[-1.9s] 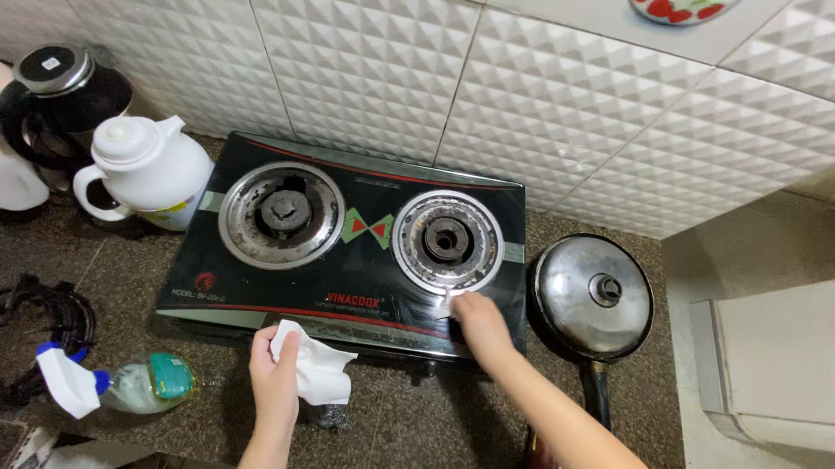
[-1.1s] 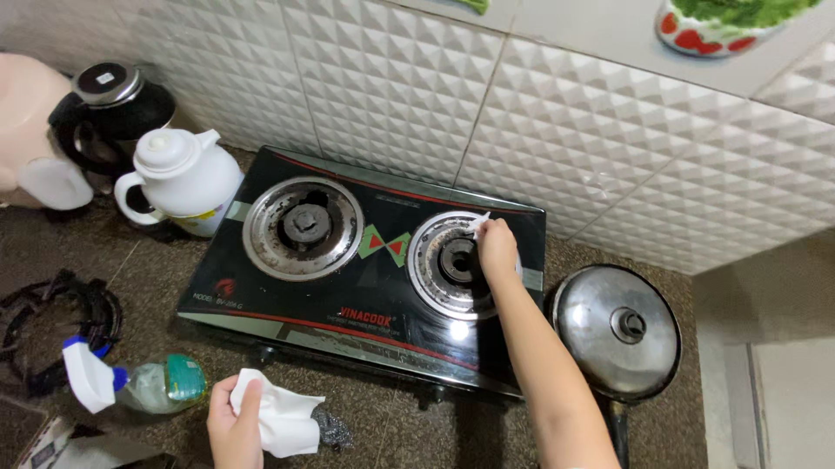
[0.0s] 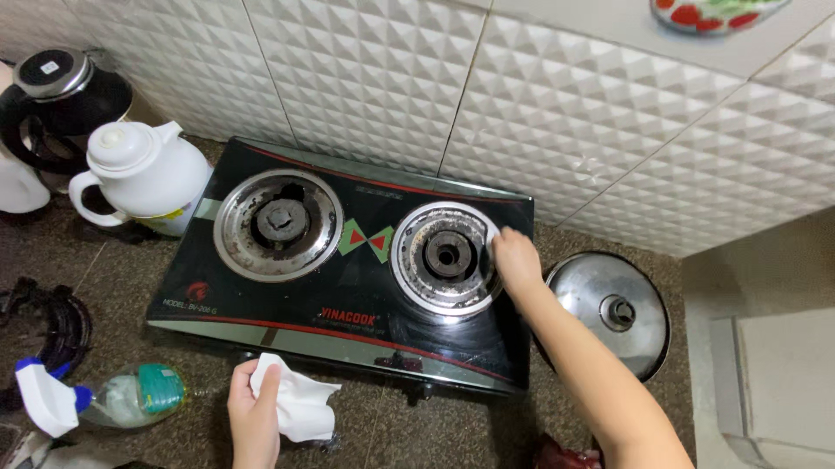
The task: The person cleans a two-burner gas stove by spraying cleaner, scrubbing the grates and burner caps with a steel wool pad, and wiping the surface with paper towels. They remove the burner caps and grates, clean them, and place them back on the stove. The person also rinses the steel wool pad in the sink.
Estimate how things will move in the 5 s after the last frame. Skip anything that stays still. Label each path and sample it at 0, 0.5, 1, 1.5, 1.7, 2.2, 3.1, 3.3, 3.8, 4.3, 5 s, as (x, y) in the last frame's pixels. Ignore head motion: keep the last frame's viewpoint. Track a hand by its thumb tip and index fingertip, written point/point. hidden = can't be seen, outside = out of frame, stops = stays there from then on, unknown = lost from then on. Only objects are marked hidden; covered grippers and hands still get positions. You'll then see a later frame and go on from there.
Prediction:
small crumpled white wipe: (493, 237) (449, 279) (416, 286) (459, 307) (451, 316) (415, 302) (493, 212) (506, 262) (370, 216) (276, 295) outside
white wipe sheet: (300, 403) (285, 409) (293, 407) (312, 404) (314, 400) (310, 386) (300, 365) (313, 365) (281, 408) (262, 407) outside
left hand: (272, 367)/(269, 365) (253, 378)/(251, 375) (265, 375)/(263, 371) (286, 368)/(285, 364) (289, 365)/(287, 361) (286, 352)/(285, 348) (277, 333)/(274, 329) (291, 332)/(288, 327) (248, 377)/(248, 374) (231, 378)/(229, 374) outside
right hand: (498, 252)/(499, 251) (449, 293)/(457, 292) (420, 274)/(406, 274) (461, 322)/(466, 315) (458, 325)/(459, 316) (420, 318)/(418, 310) (493, 222)/(496, 223) (504, 270)/(507, 274) (370, 223)/(373, 222) (288, 310)/(289, 309) outside

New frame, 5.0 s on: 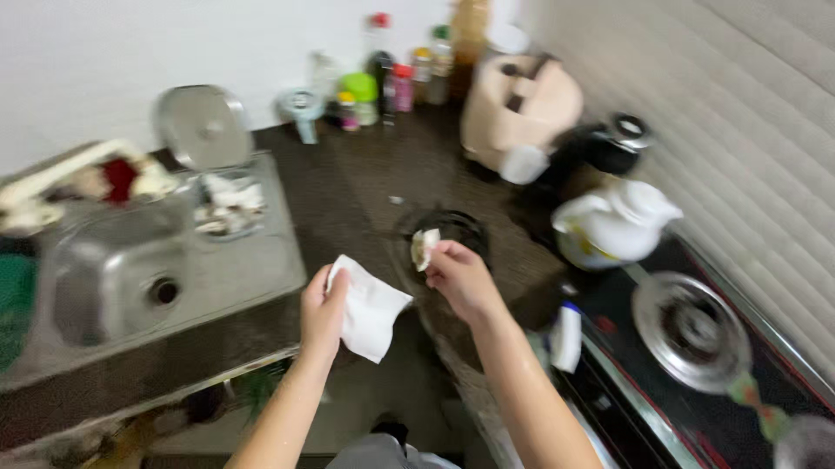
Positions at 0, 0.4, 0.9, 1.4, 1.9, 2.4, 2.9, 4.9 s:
white wipe sheet: (369, 309) (246, 315) (420, 273) (791, 459) (751, 402) (727, 410) (640, 309) outside
left hand: (344, 272)/(351, 268) (202, 305)/(212, 297) (402, 243)/(412, 239) (616, 319)/(636, 306) (555, 293)/(559, 289) (577, 311)/(580, 310) (577, 315)/(575, 312) (563, 312)/(589, 291)
right hand: (430, 251)/(430, 255) (259, 202)/(265, 194) (431, 269)/(434, 241) outside (738, 420)/(737, 406) (702, 411)/(704, 413) (625, 313)/(628, 314) outside

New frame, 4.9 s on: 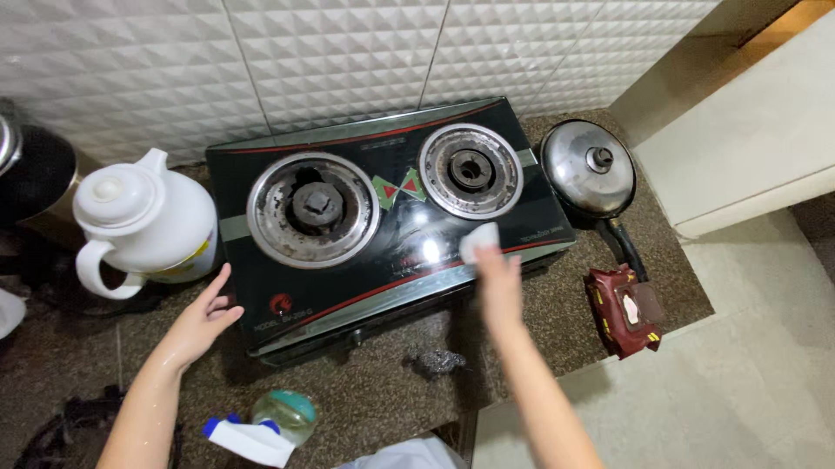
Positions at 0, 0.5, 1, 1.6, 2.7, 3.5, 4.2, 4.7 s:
white wipe sheet: (479, 242) (532, 224) (231, 302) (269, 323) (283, 152) (362, 234) (308, 273) (295, 291)
left hand: (241, 313)/(225, 267) (249, 307)/(219, 264) (218, 306)/(209, 279) (216, 294)/(214, 268) (244, 291)/(239, 263) (243, 292)/(237, 264) (280, 293)/(290, 263) (284, 302)/(286, 273)
right hand: (482, 266)/(480, 253) (528, 249)/(522, 236) (263, 328)/(239, 320) (301, 338)/(275, 331) (296, 160)/(294, 159) (366, 250)/(367, 244) (324, 269)/(306, 261) (302, 282)/(290, 280)

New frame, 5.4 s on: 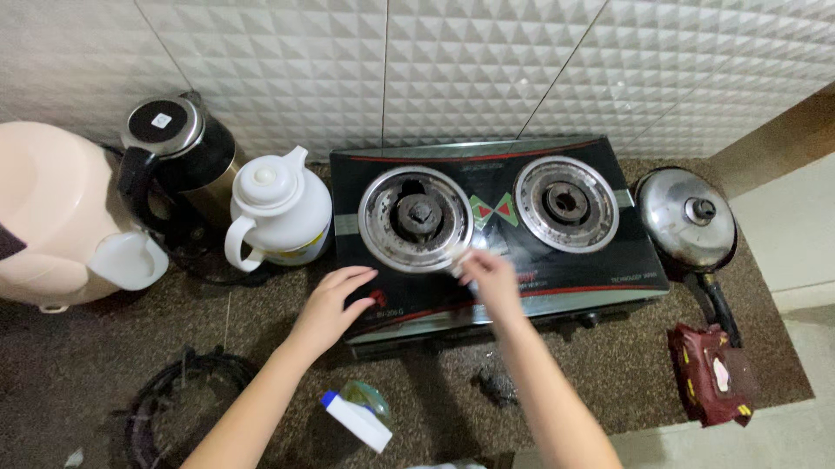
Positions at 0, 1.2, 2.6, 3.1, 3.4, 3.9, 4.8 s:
white wipe sheet: (461, 264) (461, 268) (420, 158) (360, 210) (383, 250) (457, 240) hidden
left hand: (368, 304)/(371, 275) (344, 303)/(344, 266) (358, 302)/(353, 267) stops
right hand: (460, 260)/(456, 252) (468, 275)/(471, 273) (422, 159)/(422, 159) (369, 214)/(367, 215) (390, 255)/(387, 253) (466, 243)/(463, 241) (398, 179)/(399, 179)

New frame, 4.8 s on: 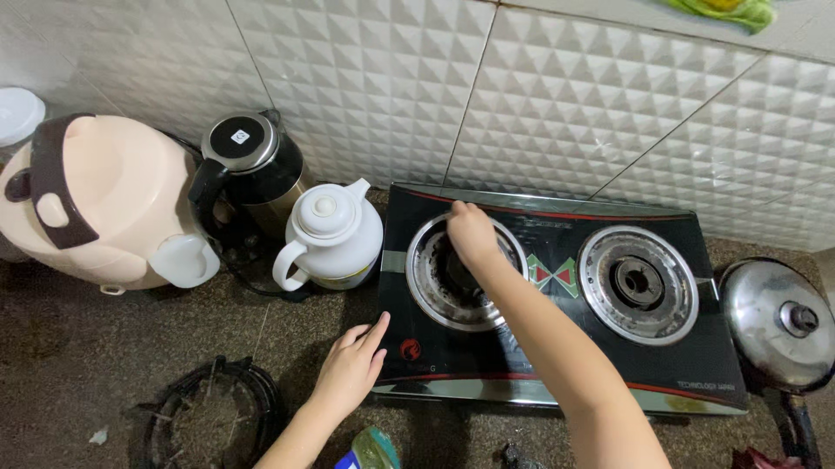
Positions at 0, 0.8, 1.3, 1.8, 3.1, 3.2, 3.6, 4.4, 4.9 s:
white wipe sheet: hidden (473, 317) (533, 260) (407, 335) hidden hidden hidden hidden hidden
black round burner grate: (209, 421) (209, 421) (209, 421) (209, 421) (209, 421) (209, 421) (193, 434) (206, 328) (511, 278)
left hand: (384, 355)/(385, 313) (383, 355)/(387, 316) (380, 357)/(384, 317) (361, 361)/(364, 332) outside outside outside (84, 456)/(54, 462) (489, 318)/(522, 313)
right hand: (452, 222)/(452, 221) (481, 327)/(475, 320) (530, 261)/(523, 260) (415, 337)/(403, 319) (170, 428)/(185, 422) (200, 412)/(215, 400) (239, 407)/(249, 388) (260, 442)/(266, 409) (559, 372)/(550, 355)

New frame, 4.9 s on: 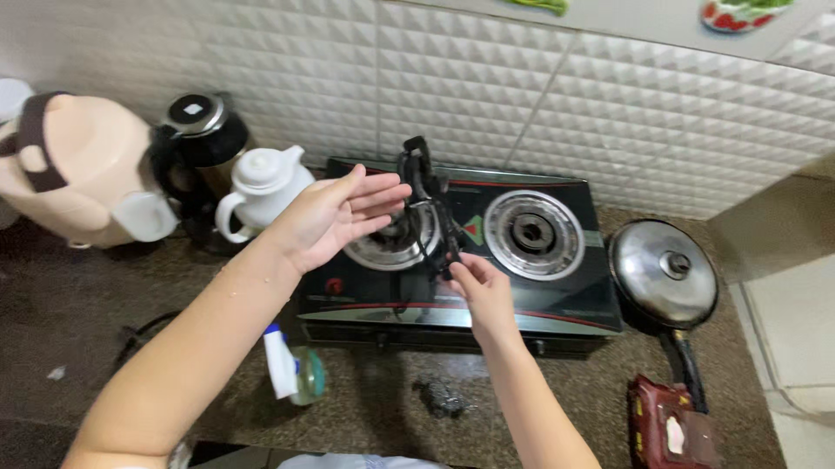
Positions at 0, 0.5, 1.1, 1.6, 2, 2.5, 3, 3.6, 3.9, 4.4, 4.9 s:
black round burner grate: (428, 208) (539, 231) (526, 234) (534, 224) stops
black round burner grate: (163, 349) (163, 349) (163, 349) (163, 349) (163, 349) (177, 355) (182, 315) (295, 209) (365, 203) (390, 214) (397, 219)
left hand: (357, 166)/(394, 179) (422, 250)/(428, 246) (396, 281)/(405, 268) (291, 288)/(290, 270) (163, 333)/(164, 323) (190, 396)/(179, 395) (162, 334)/(172, 341) (266, 251)/(277, 248) (346, 241)/(345, 239) (329, 233)/(329, 221) (340, 243)/(341, 231)
right hand: (455, 265)/(452, 256) (579, 254)/(582, 246) (562, 263)/(564, 257) (510, 253)/(518, 235) (350, 291)/(341, 287) (317, 272)/(312, 276) (291, 262)/(287, 266) (294, 247)/(296, 245) (367, 231)/(366, 241) (435, 223)/(427, 225) (438, 235)/(439, 243)

